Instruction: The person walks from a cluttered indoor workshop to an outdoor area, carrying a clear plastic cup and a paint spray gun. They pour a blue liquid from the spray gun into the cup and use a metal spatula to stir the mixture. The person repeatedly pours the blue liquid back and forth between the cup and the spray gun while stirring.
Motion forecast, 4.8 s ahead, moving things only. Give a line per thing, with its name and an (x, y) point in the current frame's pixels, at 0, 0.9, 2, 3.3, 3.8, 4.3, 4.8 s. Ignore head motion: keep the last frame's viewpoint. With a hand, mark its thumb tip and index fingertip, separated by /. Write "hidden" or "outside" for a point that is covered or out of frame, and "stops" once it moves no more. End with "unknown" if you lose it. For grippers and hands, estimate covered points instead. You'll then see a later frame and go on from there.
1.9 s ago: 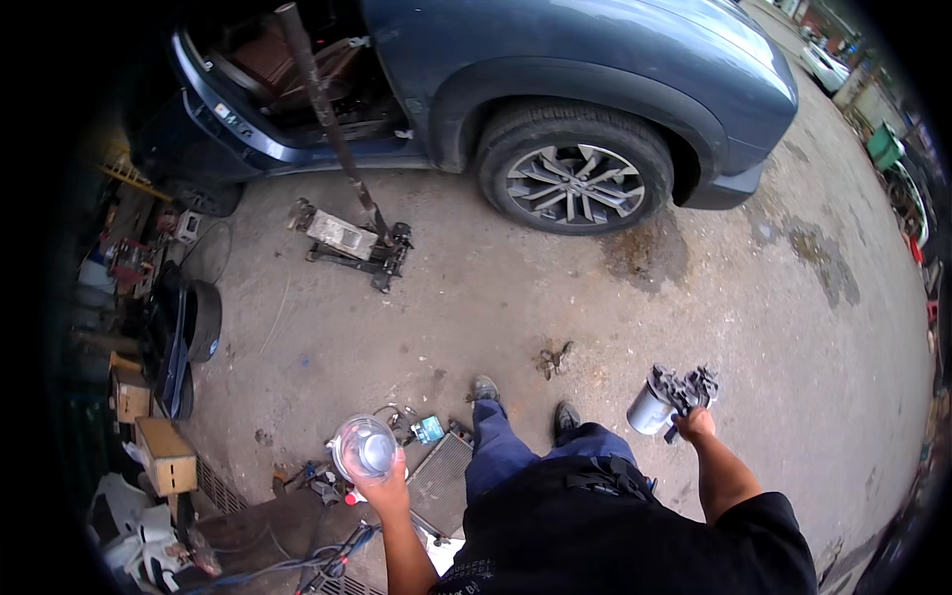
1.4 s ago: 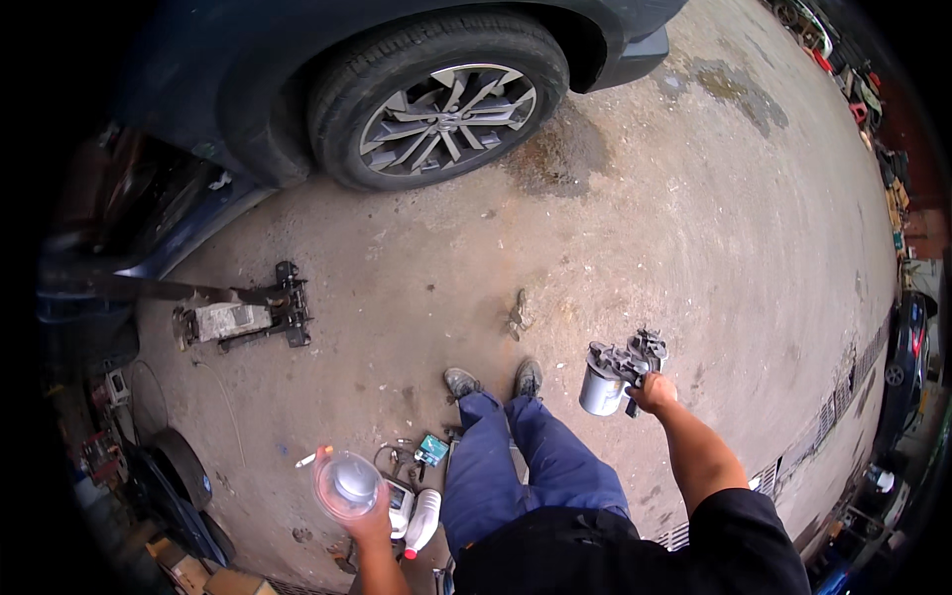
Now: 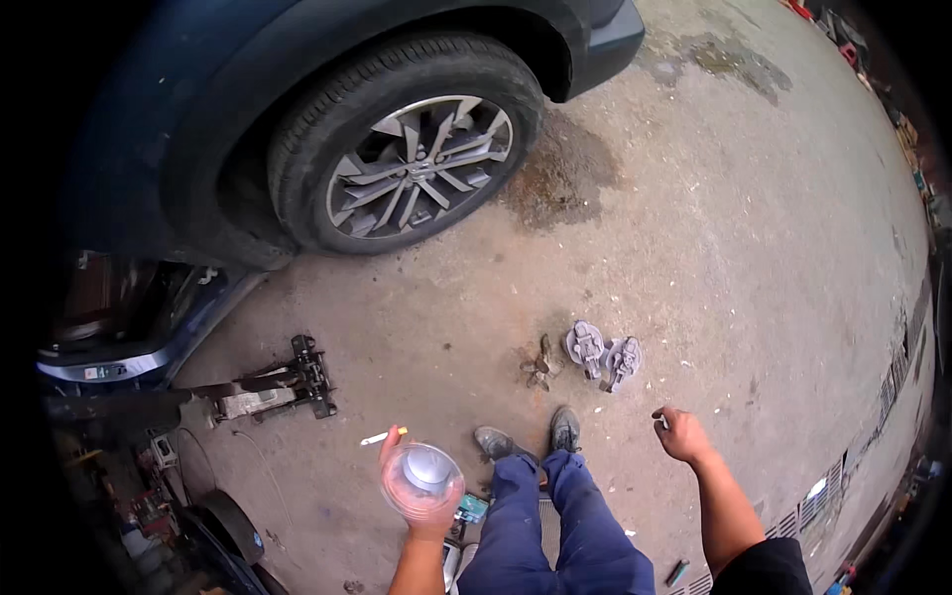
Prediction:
clear plastic cup: (422, 477) (248, 544) (241, 580) (160, 516) (145, 478) (132, 434) (125, 389)
long flat metal spatula: (662, 421) (314, 444) (91, 443) (172, 359) (122, 357) (146, 362) (97, 363)
floor jack with long rusty handle: (268, 393) (268, 393) (119, 498) (206, 432) stops
white cigarette: (382, 436) (216, 531) outside (160, 531) (140, 483) (122, 425) (112, 376)
left hand: (470, 477)/(407, 443) (272, 547)/(224, 530) (241, 562)/(234, 585) (161, 501)/(154, 517) (148, 471)/(139, 477) (140, 436)/(124, 420) (137, 401)/(115, 374)
right hand: (660, 427)/(660, 421) (212, 319)/(280, 306) (97, 455)/(85, 438) (172, 367)/(173, 361) (118, 355)/(123, 351) (127, 342)/(140, 331) (61, 366)/(61, 350)

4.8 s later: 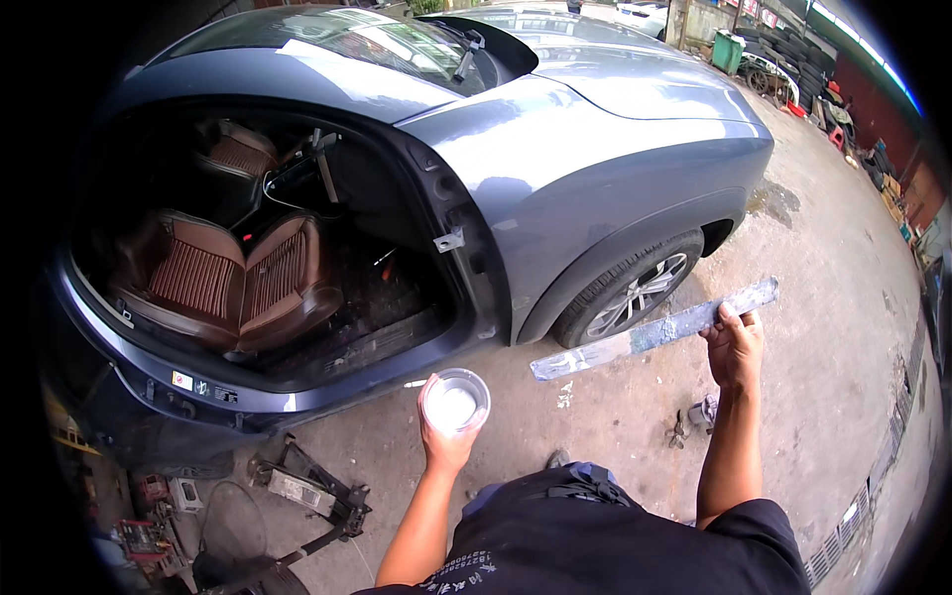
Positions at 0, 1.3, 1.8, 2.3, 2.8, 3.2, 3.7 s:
clear plastic cup: (455, 402) (612, 388) (714, 383) (757, 379) (724, 374) (712, 380) (722, 382)
paint can with gray pouring lid: (702, 415) (702, 415) (702, 415) (702, 415) (702, 415) (702, 415) (733, 429)
long flat metal spatula: (654, 332) (563, 305) (686, 301) (738, 314) (718, 348) (711, 369) (699, 350)
white cigarette: (416, 384) (609, 339) (719, 345) (758, 348) (718, 349) (705, 360) (710, 355)
left hand: (482, 415)/(436, 381) (617, 411)/(623, 358) (713, 405)/(724, 355) (759, 397)/(763, 358) (728, 391)/(722, 358) (718, 395)/(705, 365) (727, 395)/(718, 364)
right hand: (723, 308)/(725, 300) (687, 432)/(686, 446) (652, 545)/(652, 547) (741, 502)/(739, 505) (707, 458)/(704, 459) (704, 434)/(709, 437) (737, 436)/(730, 447)

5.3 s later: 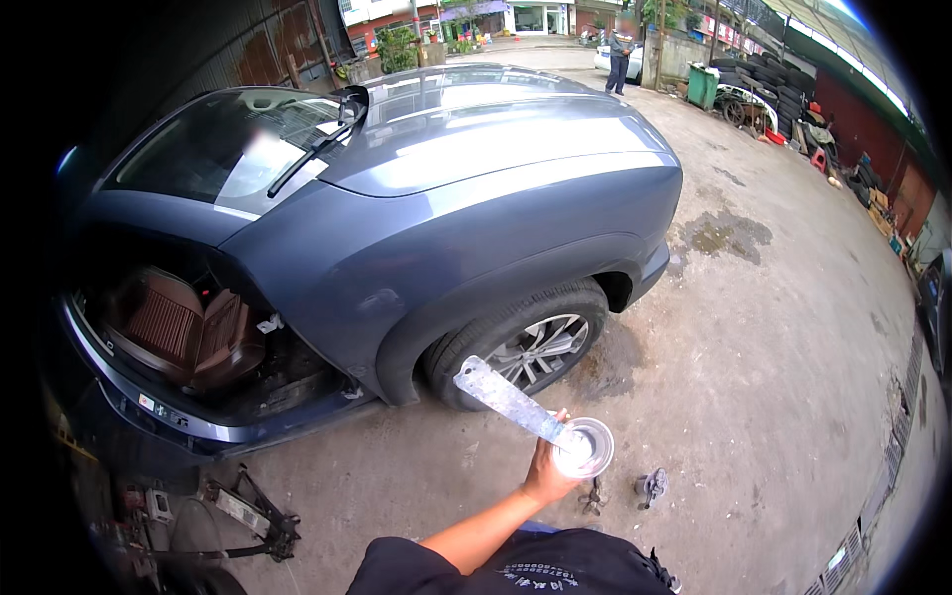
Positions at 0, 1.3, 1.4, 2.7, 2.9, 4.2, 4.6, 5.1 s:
clear plastic cup: (582, 448) (616, 442) (613, 442) (668, 475) stops
paint can with gray pouring lid: hidden outside outside (735, 468) stops
long flat metal spatula: (516, 405) (541, 403) (537, 404) (662, 409) (665, 408) (672, 408) (669, 406) (665, 401)
white cigarette: (555, 414) (592, 404) (590, 404) (641, 431) (643, 428) (646, 433) (643, 431) (642, 426)
left hand: (593, 465)/(571, 424) (622, 461)/(616, 413) (622, 460)/(615, 413) (664, 498)/(658, 439) (666, 497)/(660, 438) (670, 503)/(665, 439) (667, 502)/(664, 438) (665, 494)/(667, 440)
right hand: (669, 577)/(674, 591) (676, 581)/outside (677, 582)/outside (810, 464)/(817, 464) (813, 462)/(816, 466) (805, 470)/(813, 467) stops

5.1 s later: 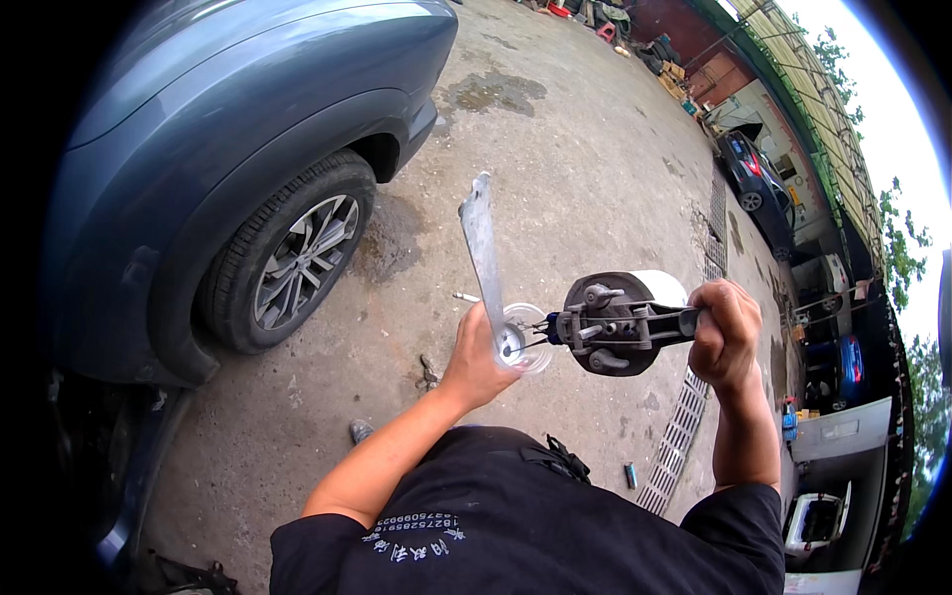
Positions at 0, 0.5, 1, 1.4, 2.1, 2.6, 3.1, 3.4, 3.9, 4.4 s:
clear plastic cup: (521, 339) (517, 341) (515, 341) (513, 340) (498, 339) (444, 360) (376, 373) (382, 351) (421, 322) (445, 345)
paint can with gray pouring lid: (617, 323) (613, 324) (609, 326) (604, 328) (587, 324) (526, 334) (456, 328) stops
long flat metal spatula: (483, 260) (479, 263) (478, 262) (476, 262) (457, 266) (383, 342) (320, 381) (344, 353) (337, 330) (439, 280)
white cigarette: (466, 296) (461, 299) (458, 298) (455, 298) (444, 302) (402, 332) (349, 347) (358, 327) (389, 292) hidden
left hand: (522, 361)/(502, 303) (517, 362)/(501, 305) (518, 362)/(498, 307) (517, 362)/(496, 307) (507, 362)/(479, 309) (454, 373)/(440, 346) (392, 376)/(365, 352) (394, 358)/(370, 331) (436, 331)/(410, 301) (463, 348)/(445, 306)

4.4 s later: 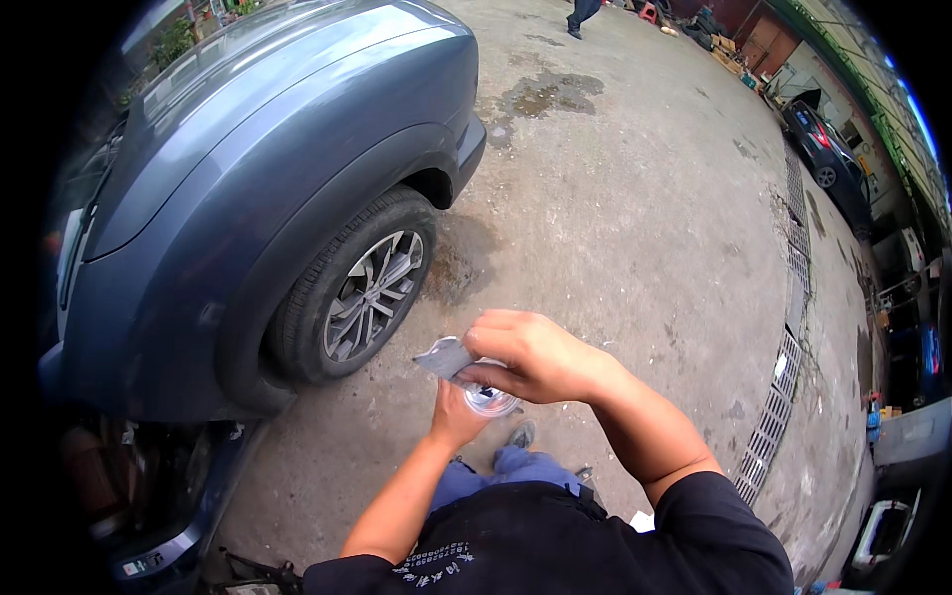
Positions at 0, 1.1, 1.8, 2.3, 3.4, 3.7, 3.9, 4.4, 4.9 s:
clear plastic cup: (489, 394) (493, 381) (501, 386) (510, 390) (492, 402) (476, 390) (481, 387) (492, 396) (472, 400)
long flat metal spatula: (451, 360) (562, 384) (572, 436) (562, 412) (581, 377) (569, 397) (536, 449) (554, 378) (514, 437)
white cigarette: hidden (439, 345) (446, 349) (456, 354) (458, 359) (431, 351) (428, 351) (438, 359) (418, 363)
left hand: (508, 396)/(488, 357) (506, 399)/(482, 358) (514, 405)/(492, 367) (517, 409)/(495, 371) (495, 431)/(491, 377) (484, 415)/(467, 367) (491, 409)/(466, 366) (497, 420)/(472, 373) (486, 418)/(453, 376)
right hand: (475, 369)/(472, 345) (561, 393)/(563, 388) (568, 423)/(572, 421) (562, 413)/(565, 411) (581, 389)/(582, 377) (574, 397)/(576, 389) (540, 429)/(542, 425) (553, 396)/(560, 392) (512, 434)/(508, 428)

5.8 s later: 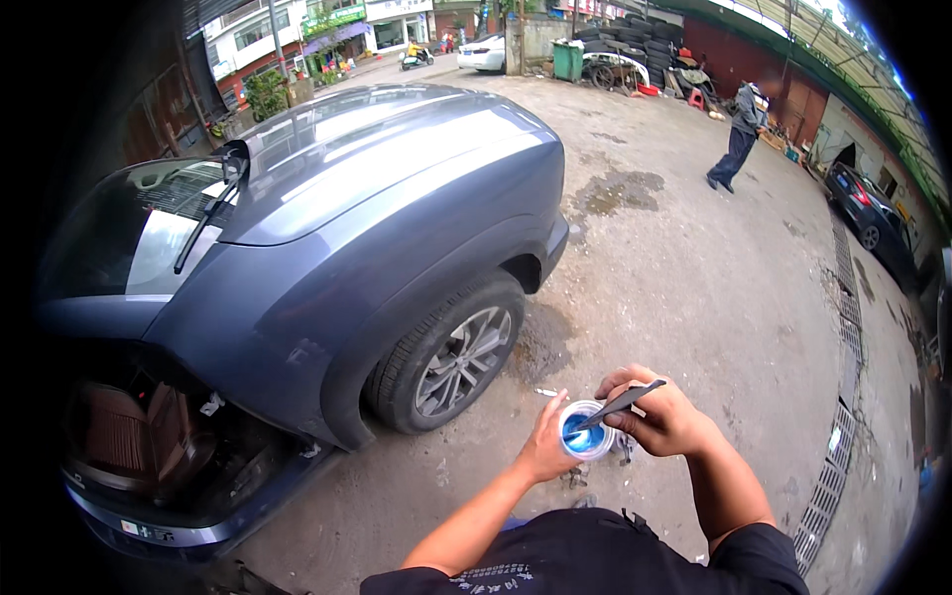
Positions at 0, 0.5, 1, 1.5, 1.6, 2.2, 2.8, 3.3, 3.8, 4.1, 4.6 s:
long flat metal spatula: (616, 405) (650, 384) (667, 385) (665, 383) (661, 377) (657, 377) (656, 374) (638, 358) (642, 369) (615, 396) (659, 383)
left hand: (591, 454)/(582, 407) (595, 453)/(586, 414) (594, 448)/(581, 411) (599, 451)/(583, 416) (595, 451)/(579, 415) (592, 451)/(573, 414) (596, 453)/(581, 416) (590, 444)/(566, 401) (588, 445)/(568, 408) (586, 442)/(568, 404) (579, 447)/(564, 398)
right hand: (620, 413)/(621, 402) (651, 397)/(652, 374) (699, 358)/(677, 365) (664, 375)/(674, 338) (666, 376)/(675, 335) (669, 369)/(667, 347) (719, 343)/(675, 340) (710, 352)/(689, 345) (658, 360)/(662, 354) (630, 397)/(632, 388) (657, 394)/(658, 384)

